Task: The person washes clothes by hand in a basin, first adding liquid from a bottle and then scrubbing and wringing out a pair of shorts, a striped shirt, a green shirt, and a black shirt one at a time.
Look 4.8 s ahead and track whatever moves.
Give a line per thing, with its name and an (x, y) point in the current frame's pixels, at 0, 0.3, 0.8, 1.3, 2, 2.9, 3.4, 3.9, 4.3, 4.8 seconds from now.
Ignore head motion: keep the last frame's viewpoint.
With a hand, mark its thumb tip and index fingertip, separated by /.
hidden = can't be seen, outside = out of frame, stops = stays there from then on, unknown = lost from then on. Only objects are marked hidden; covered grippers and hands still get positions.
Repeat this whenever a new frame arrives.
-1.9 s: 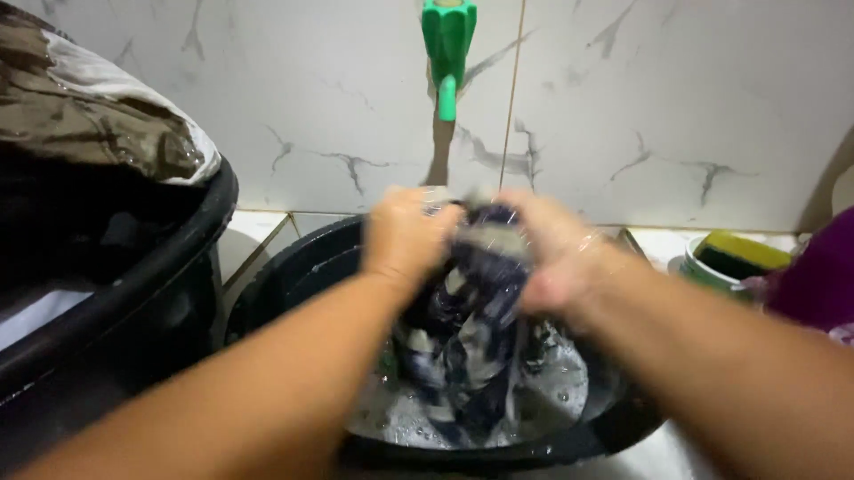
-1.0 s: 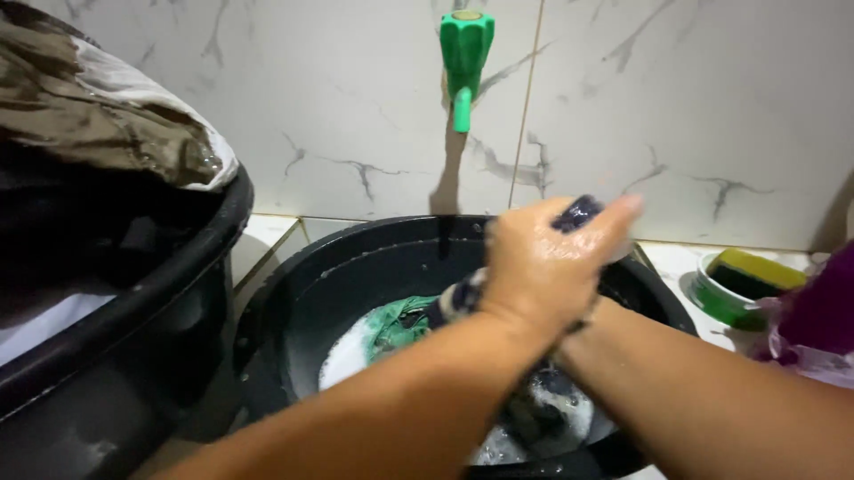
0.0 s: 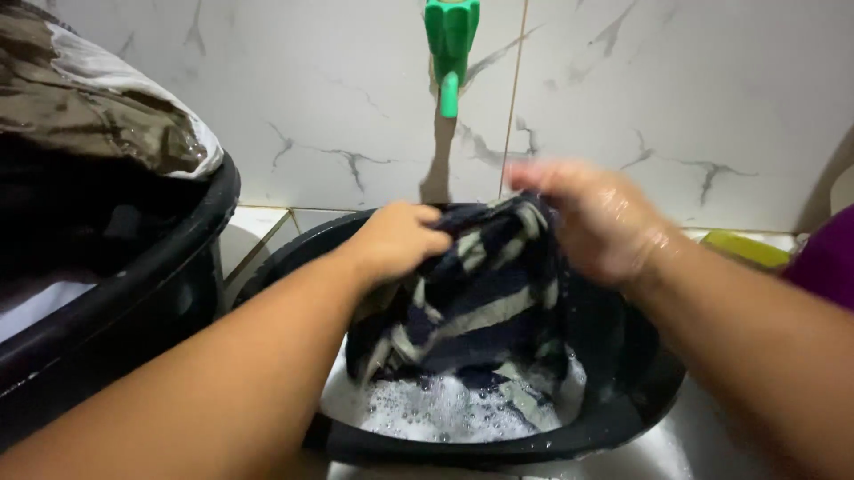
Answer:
navy and beige striped shirt: (467, 300) (431, 335) (470, 283) (465, 306) (495, 299) (464, 394) (483, 278) (482, 316) (500, 257) (499, 335)
left hand: (442, 243)/(450, 242) (446, 236)/(448, 246) (446, 155)/(472, 160) (438, 167)/(442, 185) (496, 170)/(505, 167) (446, 386)/(496, 396) (419, 213)/(436, 215) (459, 193)/(450, 197) (479, 269)/(480, 258) (558, 154)/(545, 190)
right hand: (523, 176)/(522, 189) (495, 219)/(487, 218) (533, 191)/(508, 196) (468, 219)/(466, 229) (511, 212)/(490, 221) (499, 364)/(465, 319) (549, 160)/(535, 171) (484, 195)/(468, 213) (530, 123)/(518, 137) (490, 194)/(471, 205)

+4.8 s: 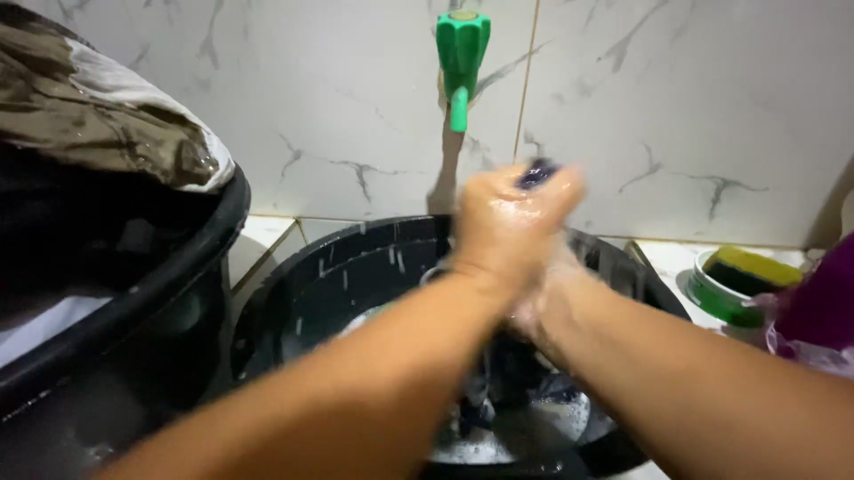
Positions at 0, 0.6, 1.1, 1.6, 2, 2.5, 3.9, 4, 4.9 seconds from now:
navy and beige striped shirt: (507, 353) (462, 383) (492, 308) (492, 330) (525, 265) (534, 360) (467, 340) (479, 349) (533, 359)
left hand: (568, 173)/(554, 208) (479, 378)/(477, 370) (469, 187)/(485, 191) (457, 205)/(445, 235) (490, 293)/(486, 278) (567, 199)/(555, 226) (458, 238)/(449, 241) (446, 262)/(441, 260) (584, 199)/(562, 190)
right hand: (498, 210)/(479, 221) (513, 378)/(486, 312) (531, 209)/(518, 219) (495, 179)/(488, 200) (541, 125)/(517, 127) (529, 221)/(512, 227) (471, 231)/(474, 236) (478, 239)/(480, 236) (545, 250)/(554, 240)

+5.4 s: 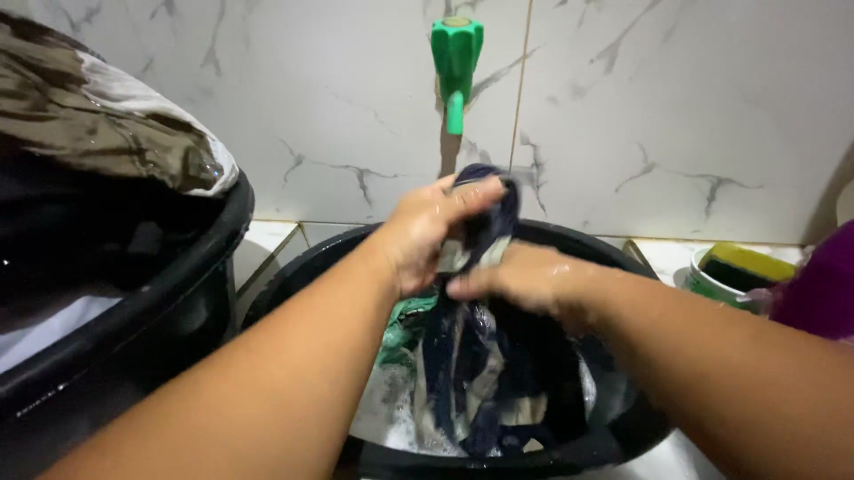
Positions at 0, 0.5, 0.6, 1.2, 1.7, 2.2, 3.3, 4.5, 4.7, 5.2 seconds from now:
navy and beige striped shirt: (478, 327) (485, 310) (491, 316) (480, 348) (504, 282) (483, 302) (500, 348) (502, 294) (536, 377) (484, 340)
left hand: (480, 189)/(486, 194) (419, 220)/(443, 224) (469, 175)/(498, 188) (416, 287)/(406, 269) (473, 179)/(503, 180) (384, 239)/(374, 241) (494, 266)/(473, 264) (459, 223)/(471, 225) (570, 183)/(579, 206) (520, 224)/(507, 224)
right hand: (457, 300)/(473, 287) (575, 183)/(532, 191) (522, 233)/(499, 238) (556, 223)/(519, 253) (517, 226)/(493, 241) (593, 152)/(529, 178) (532, 251)/(506, 267) (589, 188)/(561, 183) (534, 235)/(516, 240) (471, 260)/(484, 244)

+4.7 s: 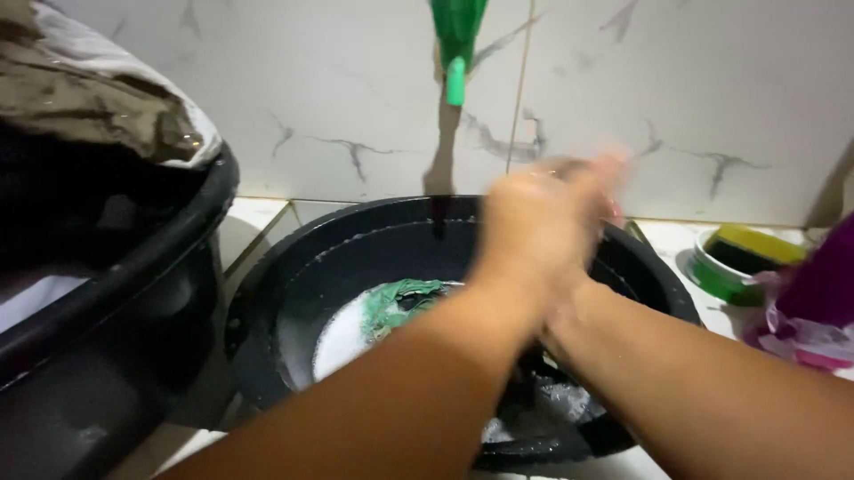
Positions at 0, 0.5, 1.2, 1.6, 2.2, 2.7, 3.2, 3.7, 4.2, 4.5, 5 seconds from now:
navy and beige striped shirt: (531, 360) (480, 323) (531, 340) (497, 318) (515, 269) (463, 342) (511, 263) (486, 315) (501, 310) (518, 276) (482, 323)
left hand: (574, 161)/(581, 185) (519, 204)/(505, 204) (568, 166)/(576, 200) (493, 162)/(493, 180) (516, 146)/(518, 153) (467, 264)/(451, 277) (449, 261)/(455, 264) (509, 192)/(488, 184) (523, 187)/(503, 171) (438, 228)/(453, 233) (474, 214)/(467, 227)
right hand: (532, 216)/(514, 221) (467, 241)/(481, 224) (492, 197)/(472, 215) (456, 268)/(462, 251) (513, 207)/(502, 210) (495, 285)/(497, 265) (566, 115)/(536, 108) (498, 197)/(487, 206) (470, 228)/(459, 222) (580, 119)/(533, 138) (474, 208)/(470, 228)

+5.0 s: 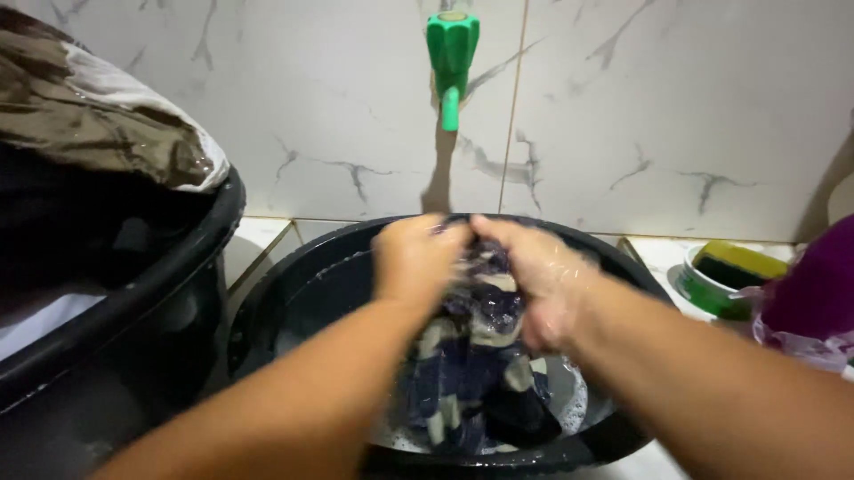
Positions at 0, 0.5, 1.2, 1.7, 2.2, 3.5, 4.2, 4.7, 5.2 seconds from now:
navy and beige striped shirt: (478, 340) (486, 319) (480, 332) (500, 260) (480, 293) (488, 390) (500, 312) (483, 331) (523, 261)
left hand: (469, 233)/(463, 245) (489, 286)/(492, 262) (481, 194)/(473, 212) (484, 277)/(483, 267) (571, 189)/(564, 220) (467, 427)/(462, 408) (473, 160)/(509, 174) (444, 204)/(455, 228) (447, 289)/(441, 291)
right hand: (469, 227)/(466, 246) (497, 208)/(476, 203) (479, 219)/(470, 230) (513, 116)/(496, 131) (537, 187)/(520, 197) (525, 411)/(492, 376) (535, 192)/(528, 201) (491, 210)/(496, 202) (599, 87)/(560, 101)

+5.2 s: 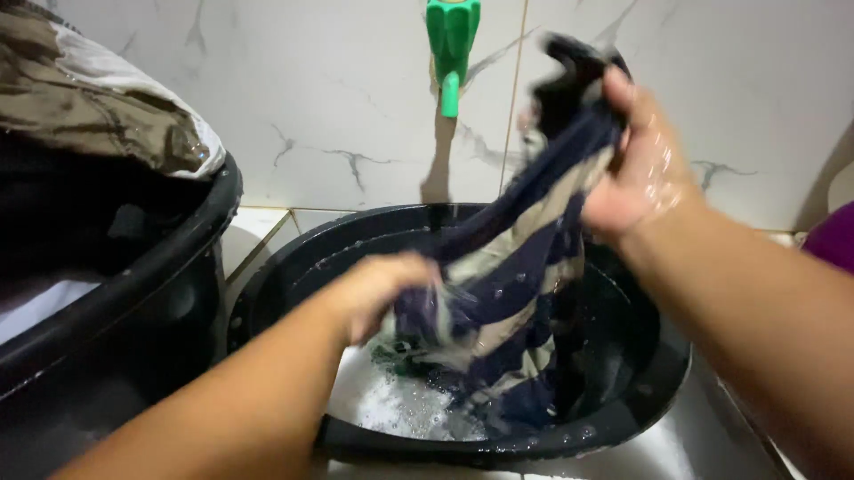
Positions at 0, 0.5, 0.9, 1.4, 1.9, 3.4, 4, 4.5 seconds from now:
navy and beige striped shirt: (514, 260) (475, 322) (493, 278) (490, 297) (466, 368) (479, 348) (487, 302) (474, 290)
left hand: (438, 289)/(432, 291) (452, 220)/(448, 229) (483, 236)/(482, 230) (519, 172)/(511, 176) (384, 382)/(386, 358) (501, 221)/(490, 214) (456, 182)/(482, 190) (390, 203)/(377, 208)
right hand: (587, 81)/(548, 96) (471, 215)/(462, 237) (474, 191)/(461, 206) (486, 218)/(480, 225) (523, 328)/(531, 318) (453, 257)/(445, 263) (517, 242)/(499, 253) (541, 164)/(498, 187)

